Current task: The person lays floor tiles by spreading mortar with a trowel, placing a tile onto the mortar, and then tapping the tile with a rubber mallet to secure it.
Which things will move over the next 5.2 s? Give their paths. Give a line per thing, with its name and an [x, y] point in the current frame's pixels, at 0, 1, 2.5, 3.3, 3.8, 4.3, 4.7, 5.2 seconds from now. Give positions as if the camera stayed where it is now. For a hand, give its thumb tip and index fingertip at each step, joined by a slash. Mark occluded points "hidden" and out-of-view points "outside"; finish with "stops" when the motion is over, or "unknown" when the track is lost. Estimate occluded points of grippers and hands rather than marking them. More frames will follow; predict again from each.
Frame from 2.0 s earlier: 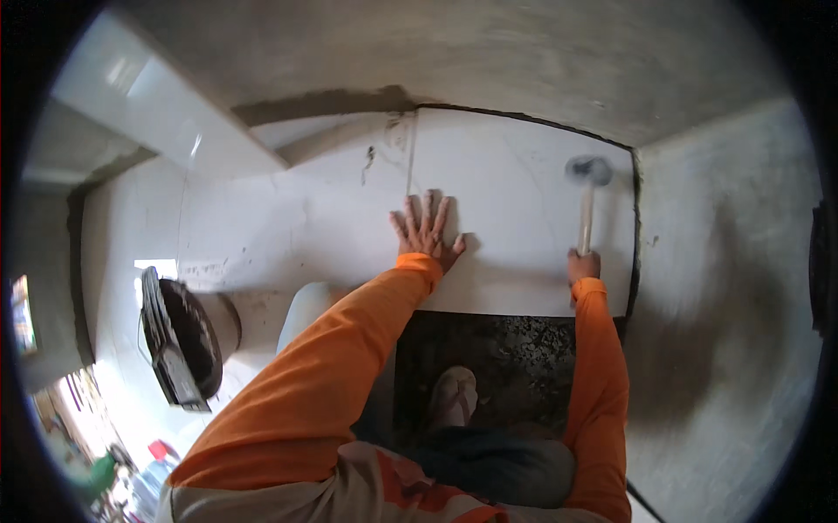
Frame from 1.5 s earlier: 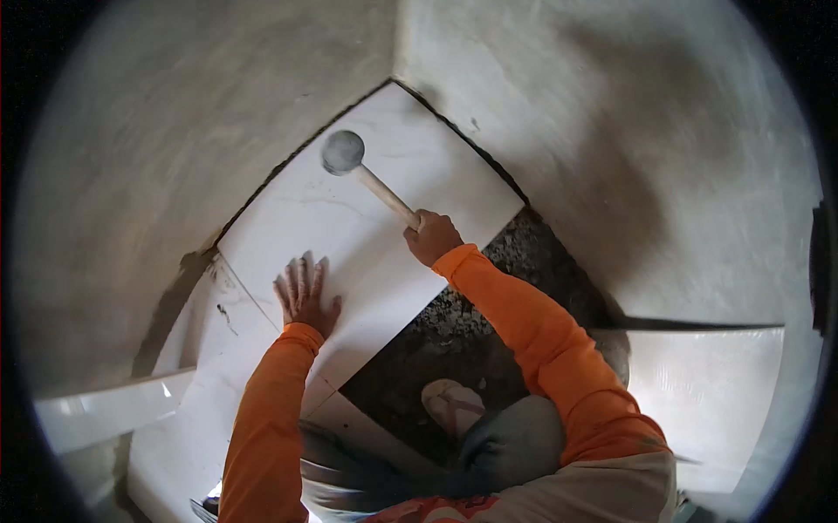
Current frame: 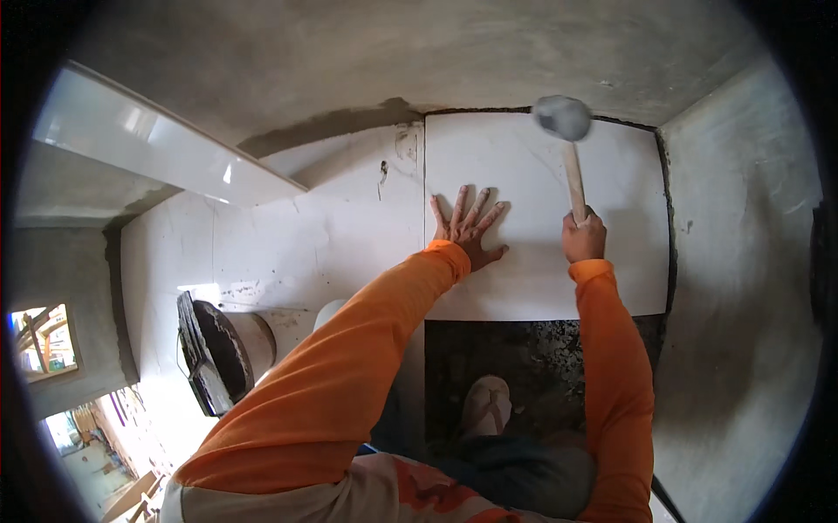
rubber mallet with wooden handle: [570, 150] [542, 144] [556, 157] [552, 166] [622, 196] [683, 252] [607, 260] [539, 226]
right hand: [569, 217]/[574, 220] [559, 206]/[565, 209] [562, 216]/[568, 224] [555, 224]/[562, 228] [613, 265]/[611, 269] [644, 268]/[637, 282] [587, 288]/[593, 295] [538, 269]/[548, 272]

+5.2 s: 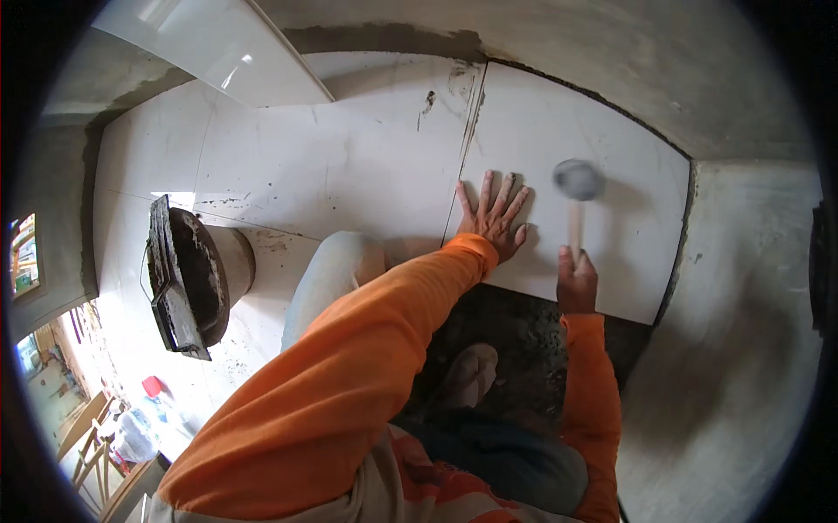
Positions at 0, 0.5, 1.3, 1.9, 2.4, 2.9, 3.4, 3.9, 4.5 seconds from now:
rubber mallet with wooden handle: [576, 209] [604, 198] [632, 166] [623, 176] [642, 180] [618, 183] [626, 187] [658, 204] [640, 192]
left hand: [527, 231]/[528, 191] [525, 225]/[524, 187] [525, 222]/[523, 184] [530, 211]/[547, 170] [536, 198]/[542, 151] unknown
right hand: [565, 250]/[570, 256] [588, 224]/[584, 239] [601, 194]/[584, 202] [594, 215]/[581, 225] [609, 215]/[596, 218] [598, 215]/[587, 227] [604, 224]/[594, 235] [626, 225]/[603, 236] [616, 225]/[597, 235]

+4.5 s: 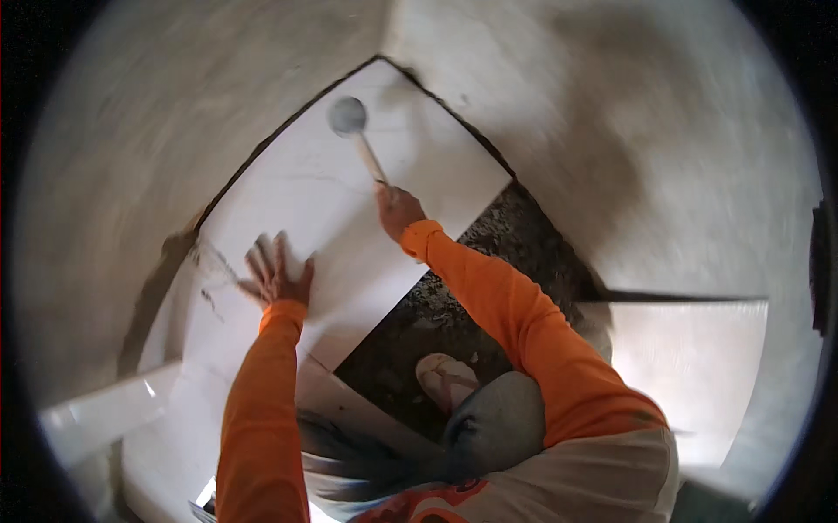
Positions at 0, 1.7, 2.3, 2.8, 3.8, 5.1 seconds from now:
rubber mallet with wooden handle: [363, 145] [497, 270] [494, 255] [489, 258] [491, 276] [358, 180]
left hand: [314, 266]/[283, 238] [310, 257]/[275, 232] [304, 252]/[270, 231] [308, 251]/[275, 232] [315, 246]/[281, 224] [305, 255]/[271, 235]
right hand: [377, 191]/[385, 207] [503, 248]/[495, 268] [502, 243]/[492, 263] [496, 243]/[492, 263] [509, 247]/[499, 259] [375, 217]/[388, 211]

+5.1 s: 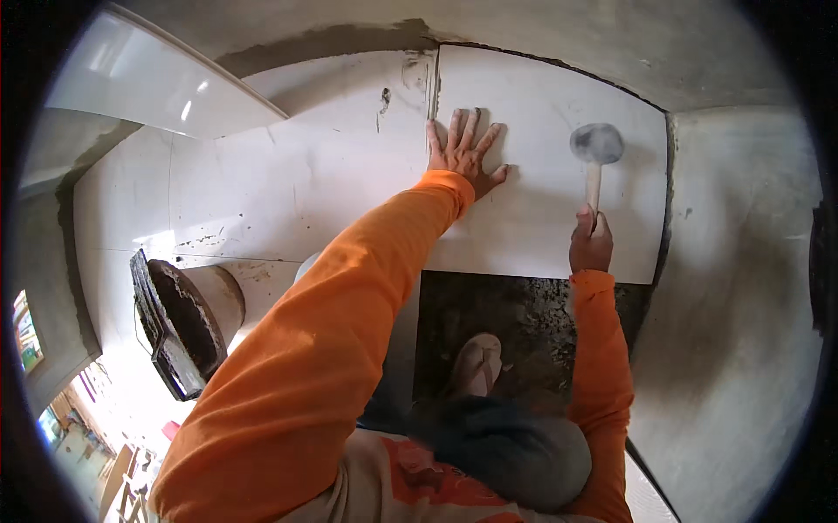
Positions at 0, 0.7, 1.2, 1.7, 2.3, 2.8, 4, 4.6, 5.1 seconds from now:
rubber mallet with wooden handle: [594, 173] [670, 138] [602, 133] [536, 137] [595, 141] [635, 159] [603, 186] [612, 190] [616, 192]
right hand: [581, 208]/[583, 213] [604, 158]/[596, 167] [570, 176]/[568, 183] [550, 189]/[557, 195] [564, 197]/[566, 200] [603, 197]/[601, 206] [602, 226]/[603, 235] [602, 223]/[602, 231] [608, 223]/[608, 236]

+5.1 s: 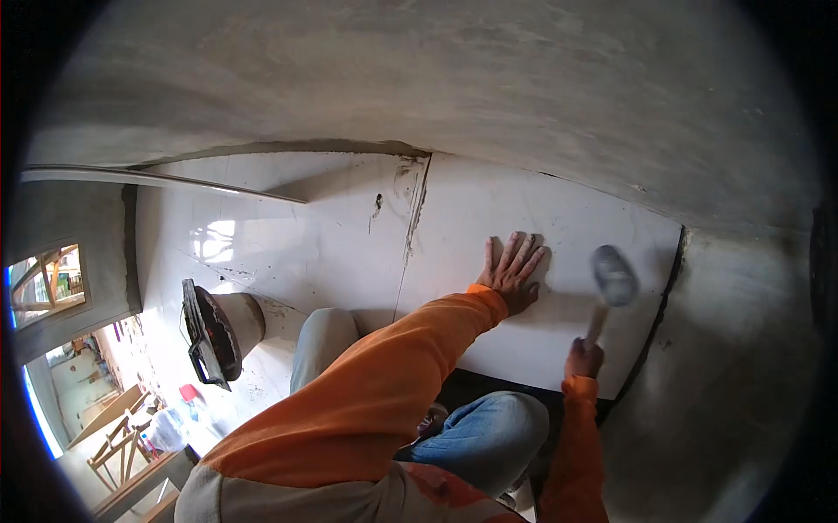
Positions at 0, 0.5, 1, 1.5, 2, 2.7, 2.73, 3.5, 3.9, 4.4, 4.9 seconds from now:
rubber mallet with wooden handle: [604, 303] [609, 273] [620, 276] [620, 276] [618, 277] [609, 276] [606, 273] [604, 311] [596, 357] [570, 328] [571, 324]
left hand: [538, 290]/[543, 248] [523, 275]/[524, 235] [424, 167]/[422, 164] [401, 229]/[403, 228] [383, 350]/[385, 347] [476, 453]/[490, 436] [474, 454]/[486, 440] [475, 298]/[474, 264] [495, 291]/[490, 251] [489, 284]/[484, 247] [485, 284]/[480, 247]
right hand: [583, 335]/[583, 346] [576, 315]/[570, 327] [583, 314]/[578, 326] [583, 312]/[578, 325] [581, 308]/[575, 319] [576, 306]/[573, 313] [576, 306]/[573, 313] [555, 339]/[545, 343] [542, 360]/[546, 368] [541, 359]/[549, 367] [529, 353]/[531, 365]

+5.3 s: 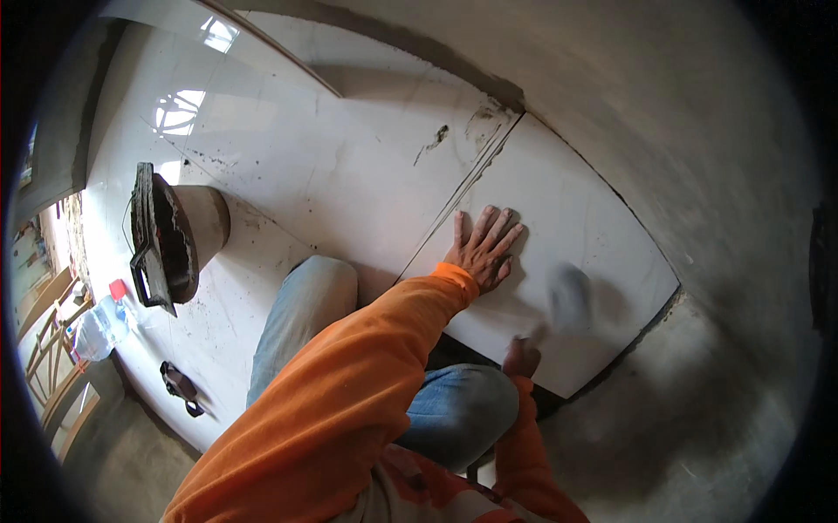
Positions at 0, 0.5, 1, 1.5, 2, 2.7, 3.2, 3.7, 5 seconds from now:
rubber mallet with wooden handle: [554, 319] [564, 286] [603, 298] [591, 333] [570, 312] [561, 306] [568, 312] [594, 326] [605, 302]
right hand: [517, 336]/[517, 339] [534, 312]/[526, 323] [548, 296]/[535, 312] [525, 320]/[523, 327] [538, 332]/[533, 341] [525, 337]/[521, 347] [513, 329]/[512, 338] [542, 326]/[531, 335] [545, 321]/[538, 328]

